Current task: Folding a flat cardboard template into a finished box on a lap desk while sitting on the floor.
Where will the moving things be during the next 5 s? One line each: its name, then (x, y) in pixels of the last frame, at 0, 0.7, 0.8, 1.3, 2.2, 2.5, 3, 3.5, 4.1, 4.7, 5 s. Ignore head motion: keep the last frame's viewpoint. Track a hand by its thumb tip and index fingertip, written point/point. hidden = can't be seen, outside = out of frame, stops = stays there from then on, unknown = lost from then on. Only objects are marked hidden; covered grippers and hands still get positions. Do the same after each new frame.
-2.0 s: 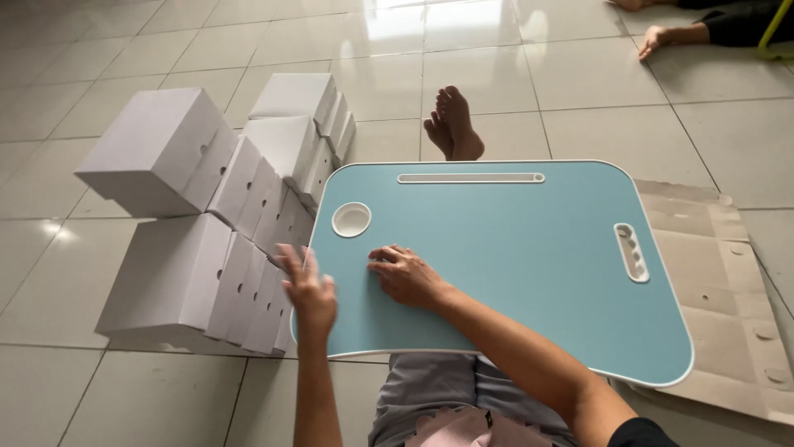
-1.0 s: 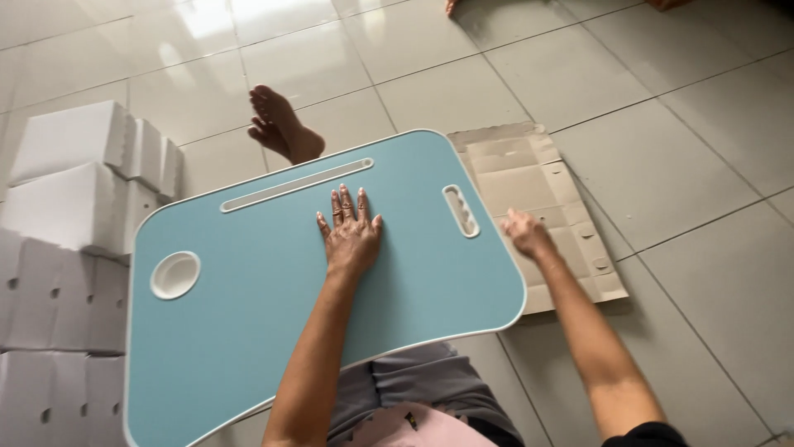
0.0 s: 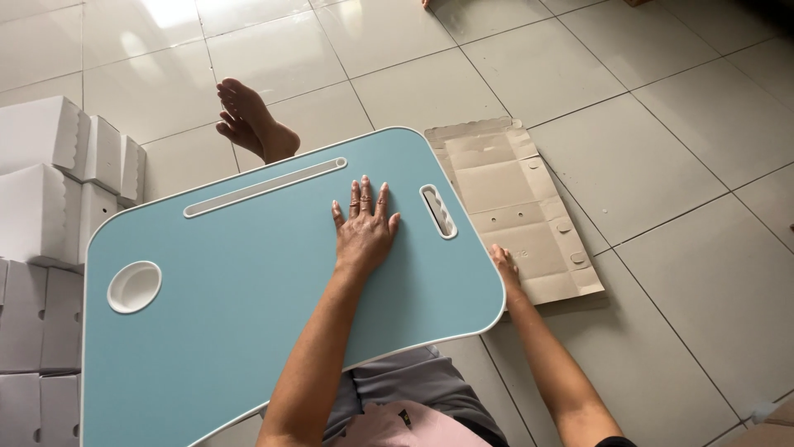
brown and white cardboard box template: (509, 215) (512, 218) (511, 219) (507, 216) (295, 266) (260, 276) (281, 283) (274, 275) (278, 274) (290, 273) (285, 270)
left hand: (397, 214)/(386, 188) (399, 215)/(387, 188) (399, 215)/(387, 188) (401, 216)/(389, 189) (251, 282)/(209, 242) (307, 392)/(272, 336) (270, 403)/(280, 378) (257, 372)/(226, 339) (339, 375)/(333, 337) (286, 393)/(264, 359) (318, 373)/(309, 335)
right hand: (483, 267)/(482, 253) (488, 273)/(486, 270) (489, 279)/(489, 276) (534, 198)/(531, 192) (303, 373)/(286, 321) (377, 377)/(362, 321) (403, 362)/(387, 344) (395, 301)/(384, 293) (321, 397)/(319, 334) (411, 364)/(407, 297) (375, 383)/(364, 313)

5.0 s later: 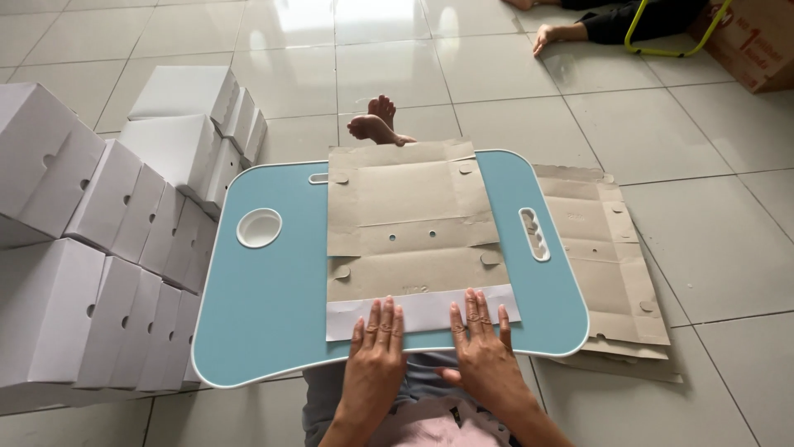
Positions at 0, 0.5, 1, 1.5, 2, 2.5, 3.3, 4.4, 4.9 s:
left hand: (396, 346)/(401, 309) (349, 354)/(363, 334) (332, 305)/(309, 271) (396, 239)/(399, 202) (446, 259)/(439, 230) (445, 261)/(442, 227) (413, 247)/(410, 224) (377, 223)/(366, 192) (381, 213)/(367, 190)
right hand: (439, 375)/(453, 304) (498, 348)/(489, 325) (518, 284)/(521, 257) (481, 206)/(486, 188) (428, 201)/(424, 176) (414, 174)/(413, 159) (415, 200)/(422, 202) (360, 201)/(364, 189) (389, 200)/(393, 189)

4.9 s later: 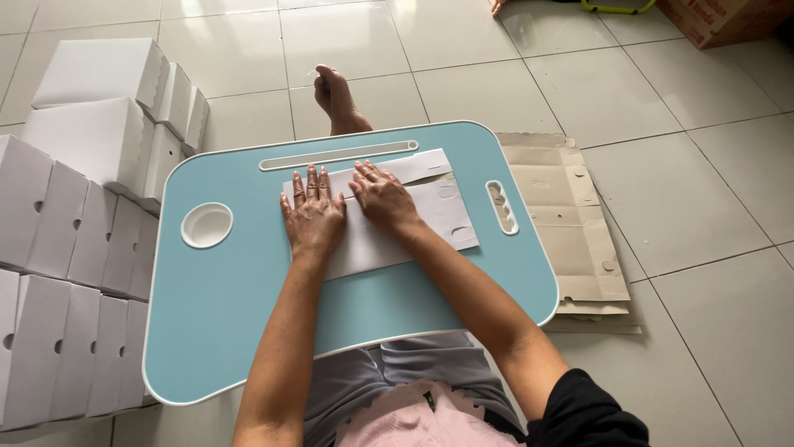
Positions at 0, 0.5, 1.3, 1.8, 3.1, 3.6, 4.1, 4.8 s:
left hand: (340, 197)/(323, 172) (347, 194)/(339, 166) (334, 195)/(314, 171) (327, 198)/(305, 173) (356, 214)/(340, 187) (348, 211)/(338, 184) (418, 225)/(407, 193) (308, 208)/(283, 176)
right hand: (347, 182)/(352, 169) (414, 177)/(420, 156) (419, 177)/(425, 155) (345, 194)/(356, 172) (419, 178)/(417, 155) (412, 194)/(398, 171) (429, 186)/(420, 167) (419, 179)/(418, 164)

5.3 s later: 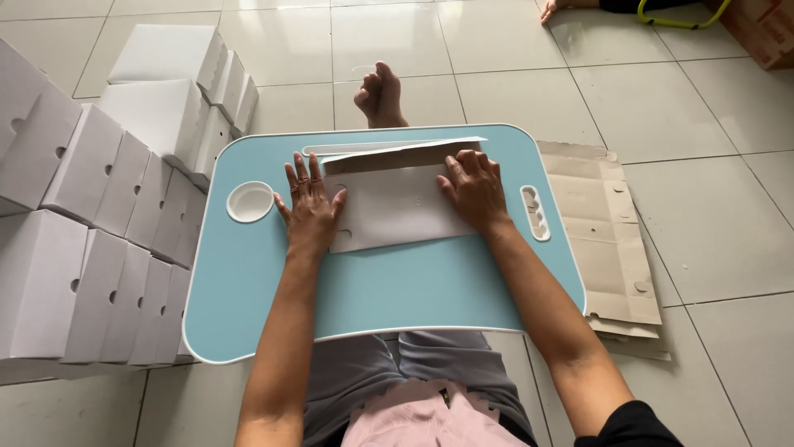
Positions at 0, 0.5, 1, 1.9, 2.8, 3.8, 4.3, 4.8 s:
brown and white cardboard box template: (403, 196) (409, 205) (423, 237) (417, 235) (416, 231) (400, 235) (405, 229) (407, 220)
left hand: (344, 189)/(312, 157) (370, 245)/(360, 213) (390, 339)/(376, 315) (343, 332)/(316, 295) (325, 339)/(327, 340) (393, 365)/(383, 332) (382, 336)/(379, 315) (435, 356)/(438, 302)
right hand: (438, 177)/(448, 163) (476, 231)/(476, 229) (456, 334)/(458, 318) (491, 321)/(506, 276) (526, 313)/(517, 305) (505, 312)/(490, 313) (445, 337)/(442, 304) (488, 315)/(475, 281)

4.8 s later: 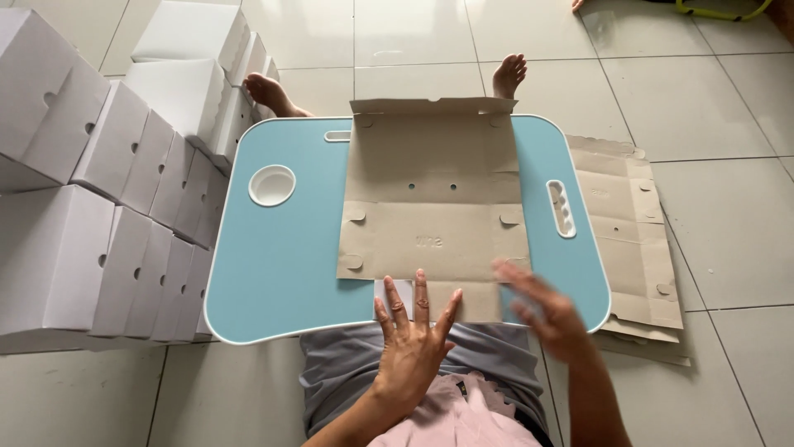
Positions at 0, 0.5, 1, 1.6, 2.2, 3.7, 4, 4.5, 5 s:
left hand: (453, 345)/(461, 291) (430, 338)/(467, 299) (379, 293)/(366, 257) (382, 260)/(389, 244) (468, 301)/(463, 261) (352, 179)/(328, 153) (348, 189)/(323, 169) (345, 189)/(315, 177) (383, 205)/(388, 207)
right hand: (511, 307)/(500, 272) (514, 256)/(509, 227) (462, 282)/(473, 242) (458, 284)/(471, 247) (530, 207)/(528, 190) (458, 189)/(460, 185) (458, 186)/(460, 185) (458, 187)/(459, 183) (454, 193)/(453, 192)

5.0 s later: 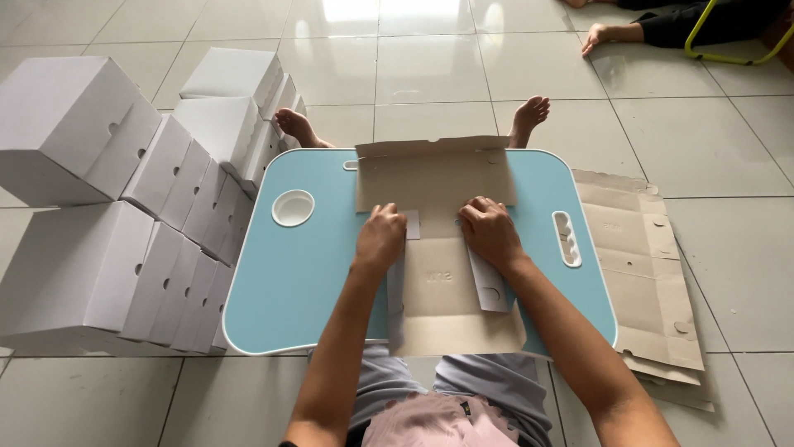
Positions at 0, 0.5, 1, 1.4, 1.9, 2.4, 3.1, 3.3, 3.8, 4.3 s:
brown and white cardboard box template: (438, 238) (433, 247) (441, 263) (448, 266) (450, 268) (449, 262) stops
left hand: (395, 230)/(400, 232) (411, 203)/(402, 179) (428, 217)/(415, 190) (397, 198)/(381, 174) (377, 186)/(375, 166) (412, 206)/(415, 196) (411, 211)/(416, 181) (419, 206)/(416, 180) (425, 203)/(415, 176) (428, 202)/(414, 174)
right hand: (463, 220)/(462, 219) (453, 214)/(455, 214) (484, 188)/(480, 167) (478, 187)/(478, 171) (476, 187)/(475, 172) (531, 177)/(532, 167) (473, 195)/(470, 166) (451, 192)/(465, 171) (444, 192)/(463, 172) (441, 192)/(462, 171)

